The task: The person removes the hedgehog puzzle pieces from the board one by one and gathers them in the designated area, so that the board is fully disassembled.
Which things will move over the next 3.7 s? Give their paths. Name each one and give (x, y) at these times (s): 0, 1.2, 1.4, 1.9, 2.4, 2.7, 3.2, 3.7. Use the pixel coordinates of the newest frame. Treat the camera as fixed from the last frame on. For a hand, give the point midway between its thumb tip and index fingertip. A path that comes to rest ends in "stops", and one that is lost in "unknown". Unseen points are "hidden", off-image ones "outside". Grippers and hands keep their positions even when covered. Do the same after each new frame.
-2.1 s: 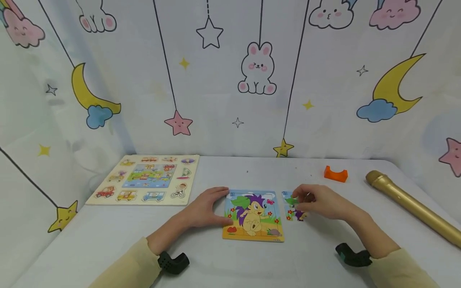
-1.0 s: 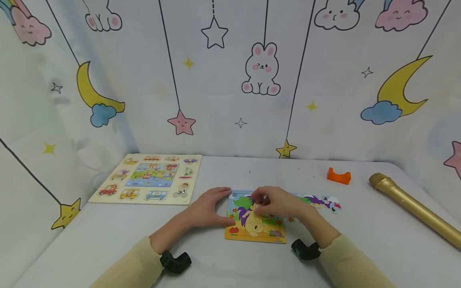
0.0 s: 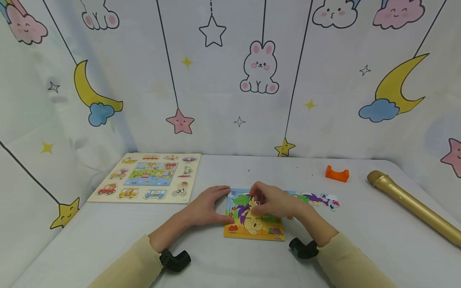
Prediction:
hedgehog torso puzzle piece: (253, 213) (277, 207) (291, 213) (316, 220) stops
right hand: (252, 205) (277, 194) (291, 199) (314, 206) (315, 208) (315, 208) (316, 208) (318, 211)

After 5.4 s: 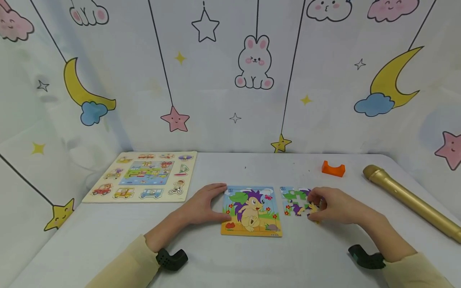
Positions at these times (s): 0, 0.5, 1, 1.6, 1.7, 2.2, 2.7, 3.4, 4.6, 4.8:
hedgehog snout and flower puzzle piece: (268, 210) (268, 210) (268, 210) (268, 210) (268, 210) (268, 210) (266, 210) (264, 208) (272, 199) (287, 201)
right hand: (310, 212) (309, 212) (309, 211) (288, 201) (280, 200) (261, 202) (262, 209) (262, 209) (274, 199) (288, 200)

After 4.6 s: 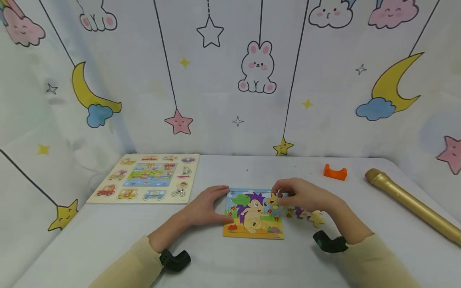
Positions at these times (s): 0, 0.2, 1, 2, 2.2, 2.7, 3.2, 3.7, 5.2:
hedgehog snout and flower puzzle piece: (274, 201) (289, 203) (338, 215) stops
right hand: (276, 201) (290, 202) (334, 212) (335, 214) (335, 213) (329, 209) (286, 199) (256, 203) (234, 221)

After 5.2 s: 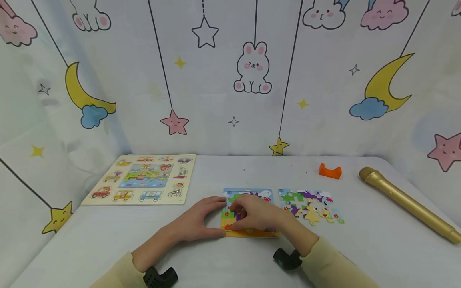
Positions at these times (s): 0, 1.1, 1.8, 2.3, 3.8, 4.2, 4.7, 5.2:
corner puzzle piece with red apples: (230, 225) (230, 222) (233, 219) (262, 219) (292, 229) stops
right hand: (230, 220) (231, 216) (235, 209) (264, 210) (287, 218) (259, 216) (254, 224) (254, 222)

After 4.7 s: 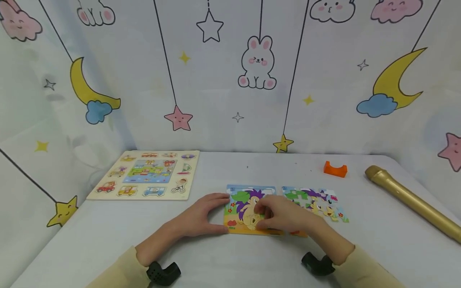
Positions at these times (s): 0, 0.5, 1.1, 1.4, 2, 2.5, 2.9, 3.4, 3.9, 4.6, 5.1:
hedgehog belly and feet puzzle piece: (253, 223) (252, 221) (253, 217) (270, 215) (317, 228) (321, 231) stops
right hand: (257, 222) (257, 220) (259, 214) (275, 208) (321, 223) (324, 225) (326, 224) (298, 212) (267, 210) (265, 217) (266, 216)

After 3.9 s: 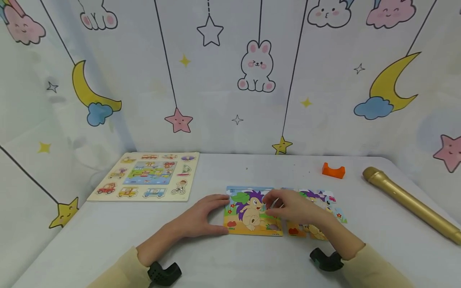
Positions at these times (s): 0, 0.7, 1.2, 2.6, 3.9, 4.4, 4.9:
corner puzzle piece with purple rock: (272, 226) (271, 223) (270, 222) (347, 235) hidden hidden hidden
right hand: (266, 210) (265, 217) (265, 216) (344, 225) (322, 237) (318, 237) (318, 236)

